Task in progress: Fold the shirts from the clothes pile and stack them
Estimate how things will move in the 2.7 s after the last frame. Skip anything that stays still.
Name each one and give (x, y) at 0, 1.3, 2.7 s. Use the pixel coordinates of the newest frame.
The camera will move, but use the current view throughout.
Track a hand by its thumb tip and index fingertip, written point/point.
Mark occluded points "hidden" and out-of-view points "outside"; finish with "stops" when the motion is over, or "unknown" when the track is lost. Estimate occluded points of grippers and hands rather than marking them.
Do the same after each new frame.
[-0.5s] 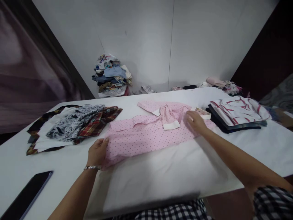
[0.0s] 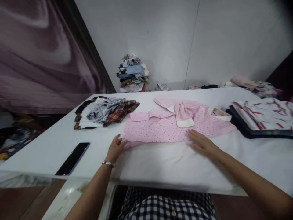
pink polka-dot shirt: (172, 125) (166, 125) (162, 129)
left hand: (126, 140)/(120, 135) (146, 145)/(143, 135) (141, 138)/(147, 136)
right hand: (192, 144)/(187, 133) (186, 124)/(185, 120) unknown

